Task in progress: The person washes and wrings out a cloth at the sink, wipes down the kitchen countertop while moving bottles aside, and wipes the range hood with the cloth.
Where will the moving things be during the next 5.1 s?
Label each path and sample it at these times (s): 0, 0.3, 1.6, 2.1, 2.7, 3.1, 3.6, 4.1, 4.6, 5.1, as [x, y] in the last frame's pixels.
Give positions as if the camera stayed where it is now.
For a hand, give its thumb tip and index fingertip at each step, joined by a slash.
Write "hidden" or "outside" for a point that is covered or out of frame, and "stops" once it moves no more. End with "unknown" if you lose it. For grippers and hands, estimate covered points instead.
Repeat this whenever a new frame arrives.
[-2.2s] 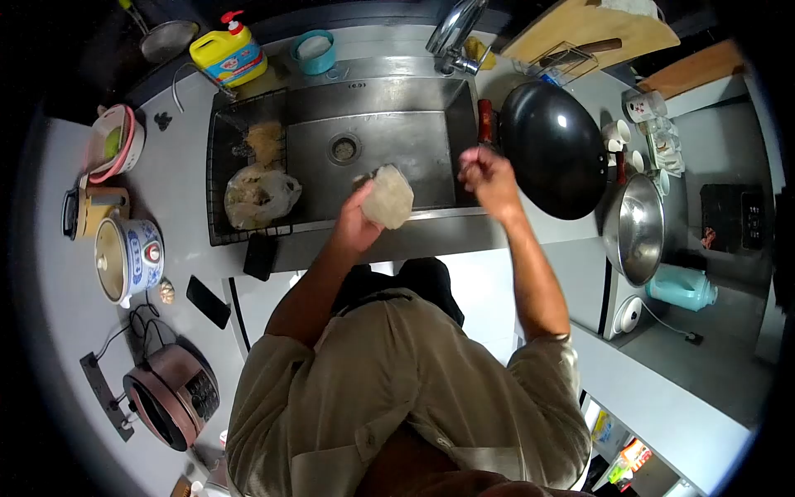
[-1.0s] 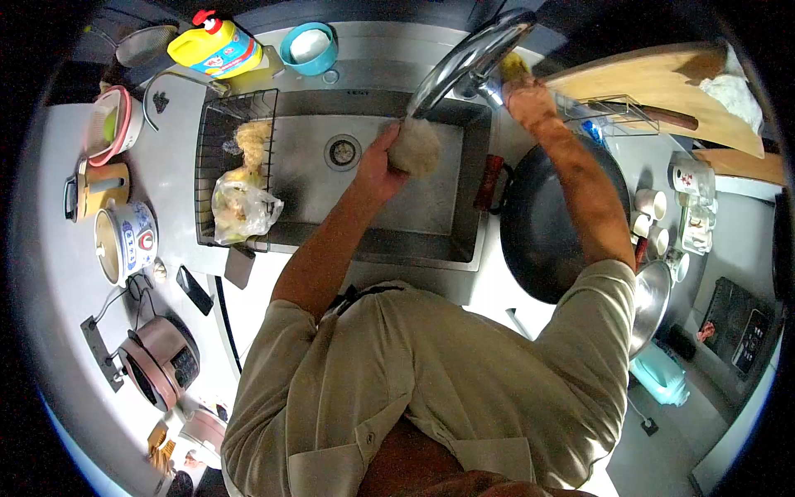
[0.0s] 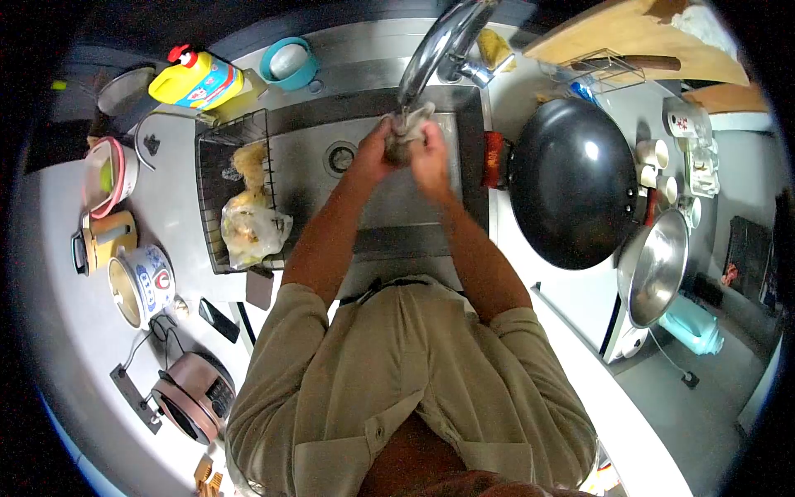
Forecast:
beige cleaning cloth: [407, 132] [406, 126] [399, 130] [410, 128] [385, 125] [366, 129] [376, 150] [392, 137] [400, 147] [403, 146]
left hand: [390, 120]/[405, 122] [409, 123]/[417, 120] [413, 134]/[415, 132] [407, 117]/[416, 122] [422, 133]/[421, 117] [403, 122]/[402, 114] [408, 138]/[406, 128] [399, 136]/[408, 137] [381, 131]/[393, 128] [390, 152]/[391, 143]
right hand: [411, 136]/[409, 130] [409, 119]/[412, 121] [414, 103]/[419, 105] [424, 99]/[422, 112] [407, 109]/[412, 112] [373, 120]/[378, 116] [383, 137]/[393, 141] [399, 115]/[405, 120] [419, 118]/[410, 125] [424, 134]/[420, 124]

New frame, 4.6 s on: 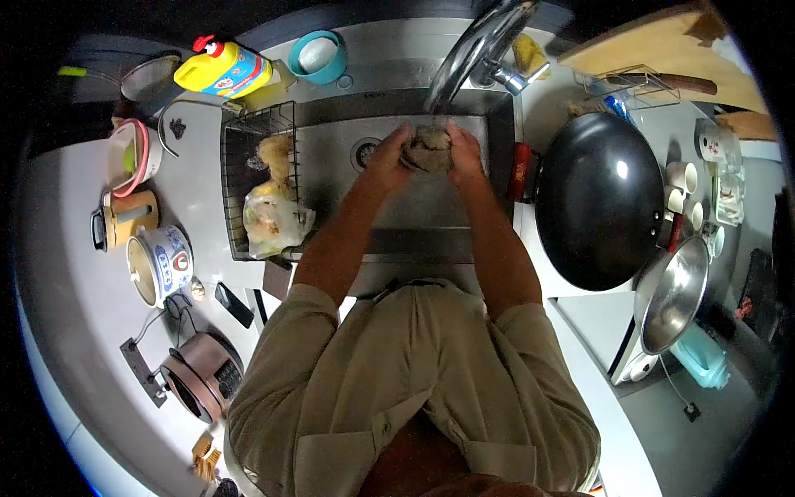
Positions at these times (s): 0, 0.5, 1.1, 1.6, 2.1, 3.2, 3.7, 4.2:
beige cleaning cloth: [427, 149] [430, 148] [423, 146] [414, 147] [409, 160] [423, 142] [411, 144] [416, 144]
left hand: [409, 132]/[421, 129] [417, 154]/[419, 144] [418, 138]/[422, 134] [412, 140]/[419, 131] [428, 161]/[432, 145] [439, 152]/[439, 138] [422, 143]/[433, 144] [414, 125]/[431, 127]
right hand: [448, 121]/[439, 128] [453, 139]/[449, 128] [436, 156]/[435, 137] [428, 146]/[424, 126] [405, 160]/[408, 157] [427, 131]/[430, 130] [421, 134]/[427, 140] [426, 147]/[428, 135]

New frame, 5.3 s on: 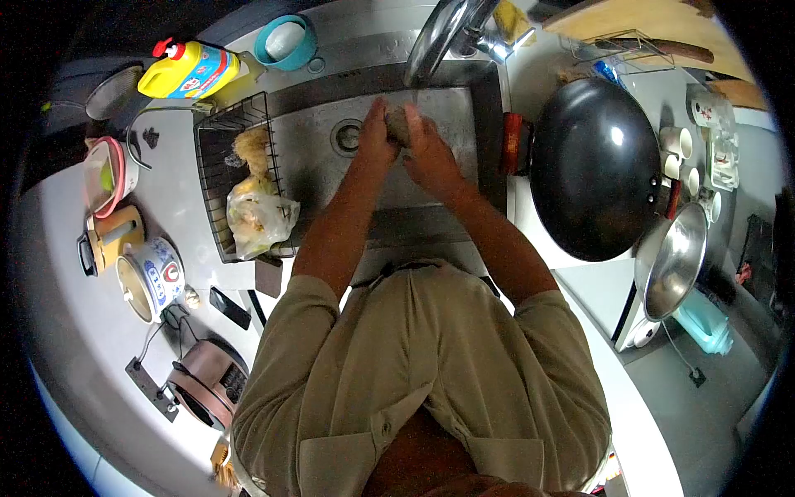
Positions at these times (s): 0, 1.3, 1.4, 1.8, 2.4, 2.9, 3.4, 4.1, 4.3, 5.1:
beige cleaning cloth: [397, 124] [401, 128] [399, 127] [416, 175] [442, 198] [462, 226] [481, 331] [405, 457] [412, 465] [470, 481]
chrome faucet lever handle: [511, 47] [502, 46] [498, 45] [538, 69] [538, 69] [538, 69] [538, 69] hidden hidden hidden
left hand: [389, 102]/[394, 96] [381, 99]/[390, 96] [380, 104]/[384, 100] [400, 152]/[396, 137] [437, 170]/[442, 158] [444, 204]/[436, 187] [479, 348]/[475, 327] [408, 463]/[403, 458] [414, 469]/[408, 464] [470, 484]/[464, 485]
right hand: [402, 144]/[409, 119] [500, 37]/[510, 36] [498, 41]/[507, 39] [403, 185]/[404, 158] [421, 220]/[431, 220] [452, 229]/[448, 225] [481, 324]/[466, 312] [404, 454]/[399, 452] [404, 468]/[402, 467] [468, 486]/[471, 485]

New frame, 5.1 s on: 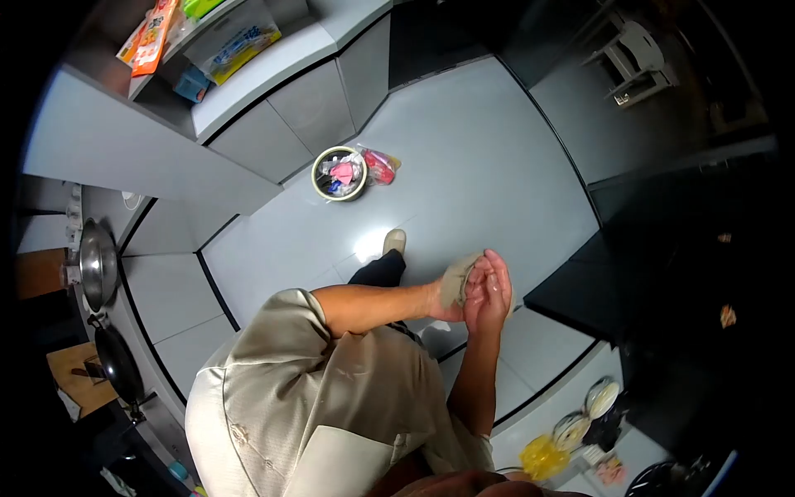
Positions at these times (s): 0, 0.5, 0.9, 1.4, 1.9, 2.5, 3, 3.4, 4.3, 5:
beige cleaning cloth: [460, 278] [453, 130] [349, 69] [375, 42] [356, 8] [320, 59] [340, 98] [333, 50] [639, 140] [639, 140]
small white jar with black lid: hidden hidden hidden outside outside outside outside outside [498, 108] [449, 123]
left hand: [487, 258]/[495, 277] [448, 56]/[462, 60] [347, 38]/[357, 34] outside outside [325, 25]/[315, 23] [334, 45]/[322, 39] [327, 24]/[318, 21] unknown
right hand: [484, 275]/[493, 251] [504, 105]/[497, 100] [540, 73]/[536, 73] [511, 17]/[508, 18] outside [474, 28]/[470, 30] [463, 51]/[459, 54] [448, 38]/[444, 41] unknown

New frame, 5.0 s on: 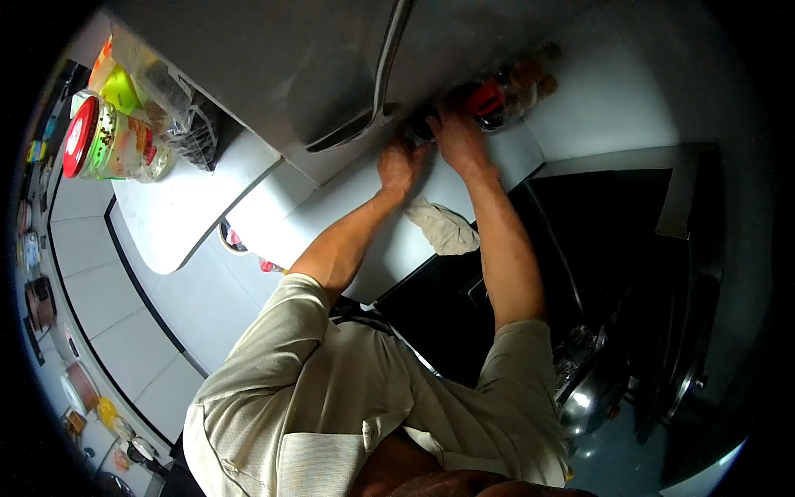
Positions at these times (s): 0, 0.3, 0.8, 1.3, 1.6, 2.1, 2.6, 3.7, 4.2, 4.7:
beige cleaning cloth: [443, 227] [443, 227] [443, 227] [487, 207] [474, 221] [473, 207] [483, 203] [494, 202] [540, 156] [525, 168]
small white jar with black lid: [420, 128] [428, 122] [440, 120] stops
large sauce bottle with red label and handle: [489, 101] [489, 101] [489, 101] [489, 101] [489, 101] [492, 103] [499, 99] [539, 107] [559, 127] [559, 127]
left hand: [424, 147]/[406, 122] [437, 142]/[422, 120] [445, 171]/[440, 159] [511, 261]/[520, 241] [488, 285]/[504, 267] [492, 246]/[507, 227] [519, 232]/[532, 215] [560, 247]/[573, 233] [595, 174]/[605, 169] [569, 205]/[582, 197]
right hand: [432, 116]/[441, 109] [445, 112]/[451, 114] [485, 177]/[501, 160] [508, 337]/[512, 327] [588, 224]/[631, 198] [591, 62]/[592, 53] [608, 56]/[599, 48] [665, 106]/[656, 96] [560, 292]/[555, 288] [530, 327]/[526, 322]

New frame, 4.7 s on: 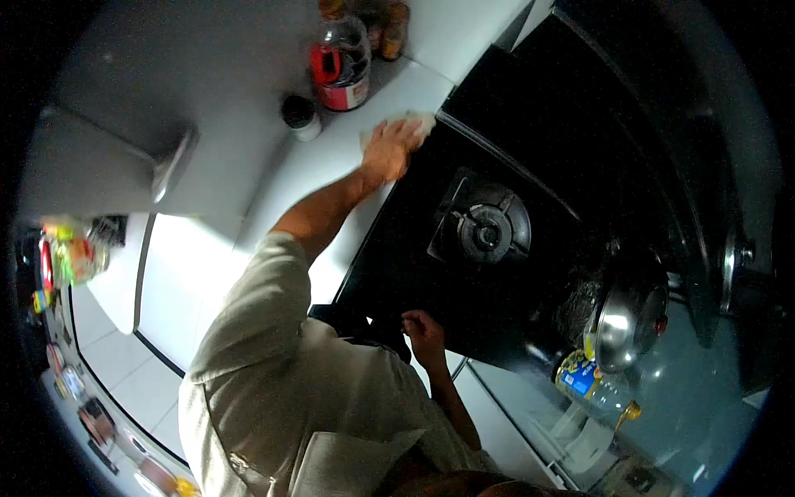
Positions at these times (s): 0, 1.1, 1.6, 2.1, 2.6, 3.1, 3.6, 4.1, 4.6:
beige cleaning cloth: [402, 129] [621, 10] [676, 127] [626, 45] [645, 51] [726, 224] hidden [767, 243] [661, 78]
left hand: [407, 154]/[422, 133] [608, 34]/[599, 25] [650, 120]/[647, 94] [616, 59]/[607, 52] [601, 48]/[613, 38] [679, 217]/[699, 209] unknown
right hand: [411, 320]/[408, 314] [462, 349]/[458, 342] [469, 353]/[465, 348] [485, 343]/[483, 336] [483, 339]/[478, 331] [484, 358]/[480, 352] stops

